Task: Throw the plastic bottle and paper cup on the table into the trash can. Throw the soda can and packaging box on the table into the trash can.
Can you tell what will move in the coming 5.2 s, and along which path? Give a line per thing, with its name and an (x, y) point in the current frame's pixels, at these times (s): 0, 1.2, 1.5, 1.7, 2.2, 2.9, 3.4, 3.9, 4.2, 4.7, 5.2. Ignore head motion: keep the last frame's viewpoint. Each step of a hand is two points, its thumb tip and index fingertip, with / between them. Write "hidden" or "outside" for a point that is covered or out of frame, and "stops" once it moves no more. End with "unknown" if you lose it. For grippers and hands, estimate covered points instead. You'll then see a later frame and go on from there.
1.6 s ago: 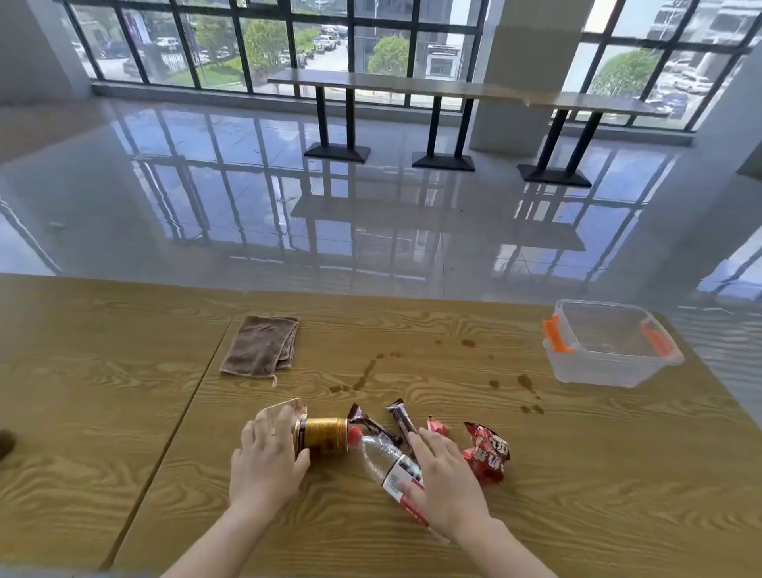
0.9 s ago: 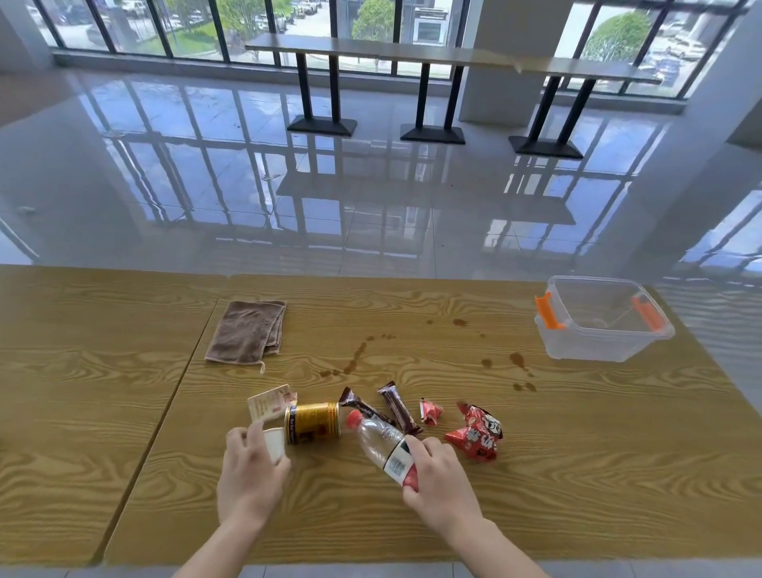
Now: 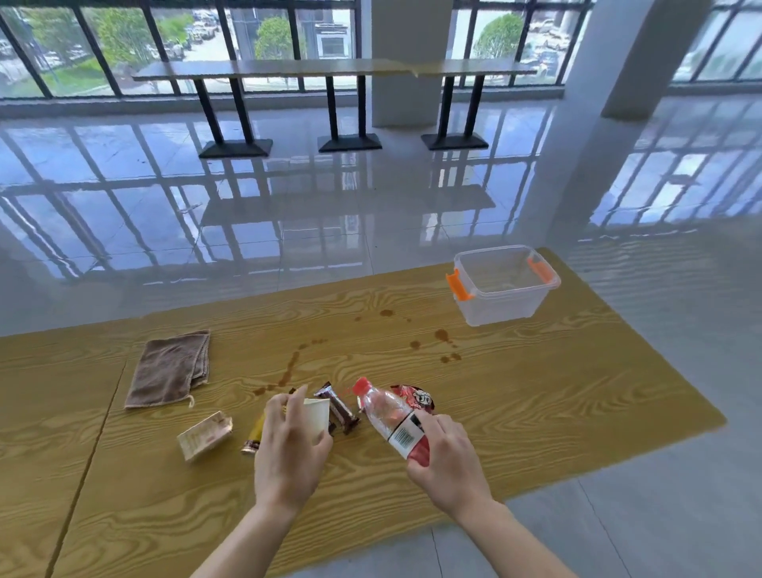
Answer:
clear plastic bottle with red cap: (398, 423) outside outside outside outside outside stops
white paper cup: (312, 418) outside outside outside outside outside stops
left hand: (327, 435)/(305, 390) outside outside outside outside outside outside outside/(564, 564) (501, 564)/(497, 496) (301, 478)/(287, 424) (204, 442)/(192, 399)
right hand: (412, 458)/(414, 409) outside outside outside outside outside outside outside (563, 561)/(580, 523) (373, 455)/(382, 411) (257, 429)/(270, 392)

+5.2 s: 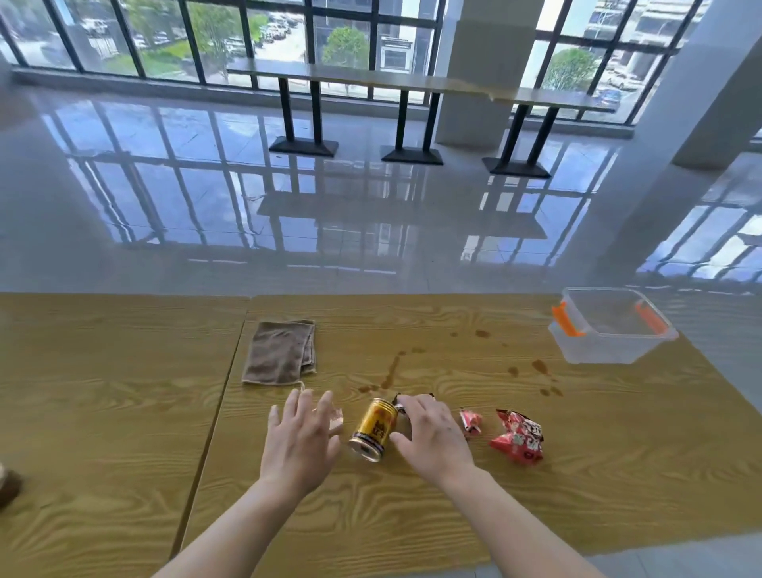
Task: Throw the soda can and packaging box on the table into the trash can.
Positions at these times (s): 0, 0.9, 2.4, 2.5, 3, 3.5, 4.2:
gold soda can: (374, 428) (367, 431) (496, 493) (521, 510) outside outside outside
small beige packaging box: (331, 420) (332, 420) (463, 451) (492, 464) outside outside outside
left hand: (338, 433)/(327, 389) (325, 431)/(332, 398) (447, 468)/(463, 430) (474, 482)/(493, 442) outside outside outside
right hand: (392, 430)/(400, 396) (352, 417)/(372, 398) (487, 496)/(513, 457) (517, 514)/(543, 477) outside outside outside

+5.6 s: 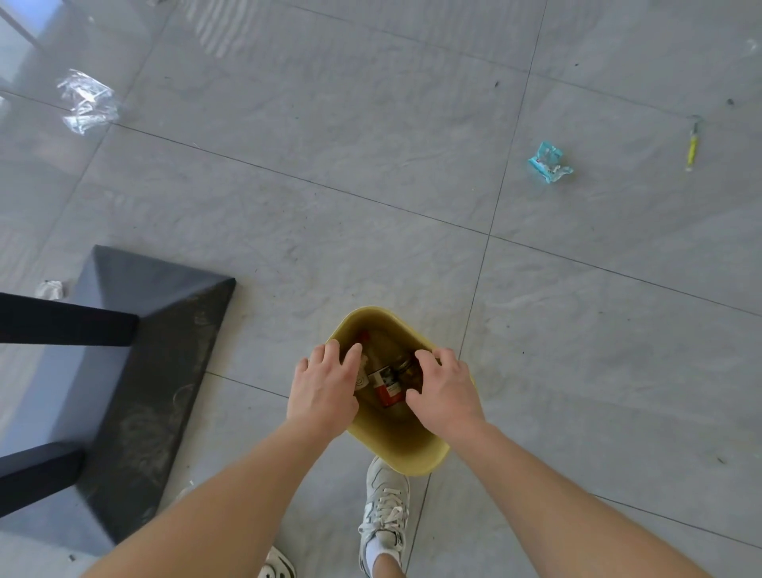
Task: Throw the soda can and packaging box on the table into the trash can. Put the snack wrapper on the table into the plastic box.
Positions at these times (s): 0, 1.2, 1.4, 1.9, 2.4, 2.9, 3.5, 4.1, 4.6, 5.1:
right hand: (410, 382)/(421, 349) outside unknown

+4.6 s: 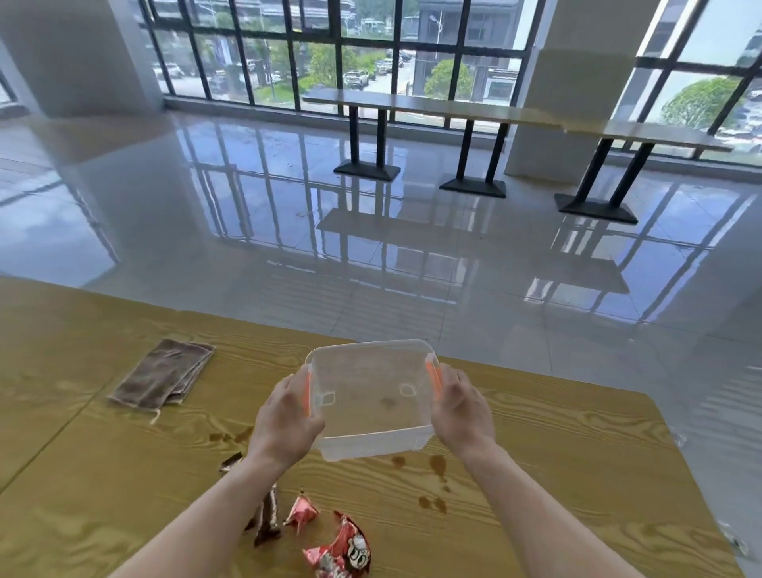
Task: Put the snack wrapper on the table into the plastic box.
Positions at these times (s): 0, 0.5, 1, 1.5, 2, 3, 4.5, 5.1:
clear plastic box with orange latches: (373, 399) (208, 416) (104, 455) (95, 479) (89, 481) stops
dark brown snack bar wrapper: (236, 468) (236, 468) (236, 468) (236, 468) (236, 468) (241, 478) (75, 439) (95, 468)
large red snack wrapper: (342, 549) (342, 549) (342, 549) (342, 549) (342, 549) outside (154, 441) (153, 476)
left hand: (316, 416)/(319, 379) (133, 450)/(131, 399) (17, 495)/(11, 444) (7, 528)/(1, 469) (107, 493)/(99, 442) (249, 496)/(251, 485) (54, 483)/(64, 459) (59, 479)/(73, 461)
right hand: (437, 385)/(436, 372) (277, 389)/(281, 368) (183, 426)/(188, 400) (166, 451)/(180, 423) (213, 459)/(233, 424) outside/(327, 531) (96, 470)/(124, 397) (109, 466)/(111, 411)

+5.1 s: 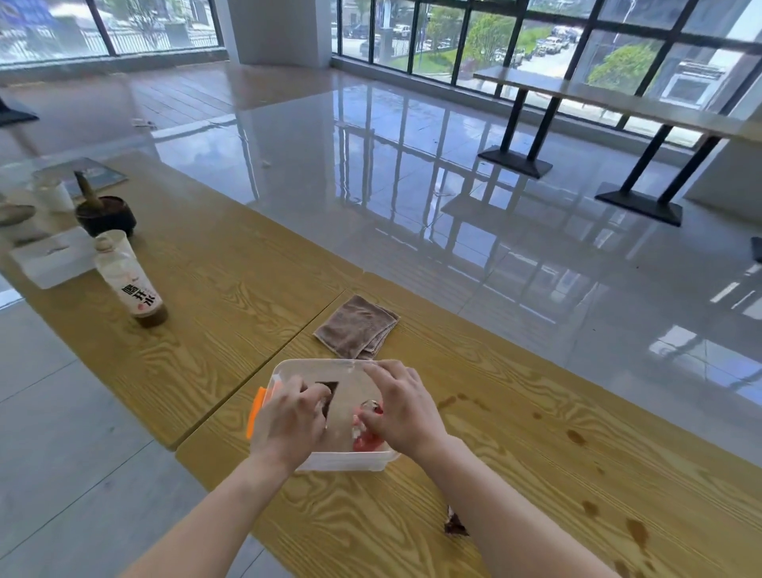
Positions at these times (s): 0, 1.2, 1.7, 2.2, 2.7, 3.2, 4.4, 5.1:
clear plastic box with orange latches: (330, 415) (330, 415) (330, 415) (330, 415) (330, 415) (330, 415) (360, 399) (503, 421)
dark brown snack bar wrapper: (455, 521) (457, 501) (452, 490) (449, 408) (338, 378) (316, 385) (601, 510) (601, 510)
small red candy wrapper: hidden (489, 511) (495, 512) (492, 433) (386, 378) (343, 398) (652, 495) (652, 495)
left hand: (319, 405)/(327, 393) (470, 482)/(468, 456) (456, 487)/(467, 460) (448, 426)/(462, 391) (341, 392)/(349, 353) (318, 396)/(331, 372) (294, 375)/(298, 343) (447, 370)/(461, 333)
right hand: (360, 411)/(363, 362) (487, 524)/(482, 481) (495, 508)/(485, 493) (489, 434)/(479, 414) (388, 388)/(375, 363) (344, 403)/(327, 384) (420, 396)/(431, 356) (576, 449)/(608, 411)

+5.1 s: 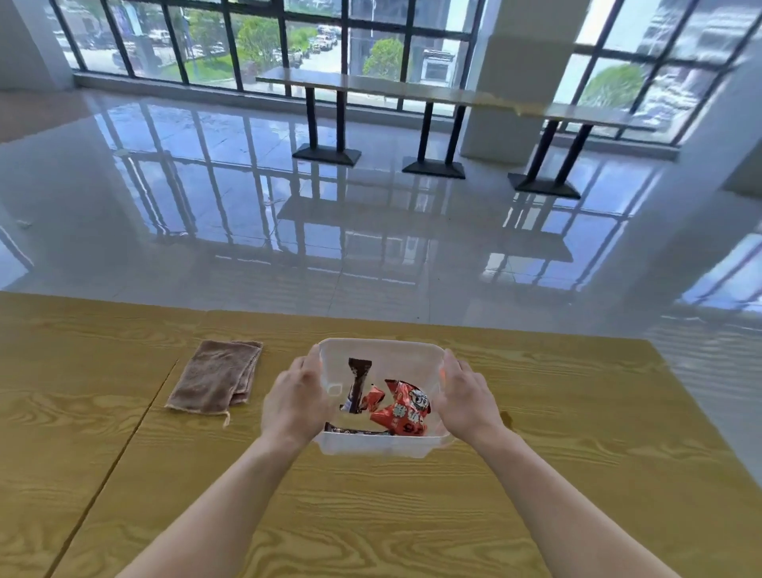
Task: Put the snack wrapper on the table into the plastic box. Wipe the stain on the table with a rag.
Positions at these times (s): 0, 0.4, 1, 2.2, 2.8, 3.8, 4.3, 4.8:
clear plastic box with orange latches: (381, 397) (461, 396) (579, 369) (587, 339) (591, 342) (591, 342) hidden hidden
brown folded rag: (217, 377) (217, 377) (217, 377) (217, 377) (217, 377) (217, 377) (217, 377) (233, 401)
left hand: (317, 378)/(316, 338) (397, 365)/(410, 328) (525, 348)/(530, 312) (560, 326)/(550, 298) (548, 333)/(534, 301) (315, 393)/(291, 353) (199, 470)/(179, 444) (177, 488)/(173, 457)
right hand: (441, 389)/(451, 347) (525, 396)/(537, 362) (643, 369)/(641, 346) (636, 334)/(635, 316) (602, 336)/(600, 323) (367, 366)/(367, 334) (214, 394)/(213, 365) (206, 424)/(202, 400)

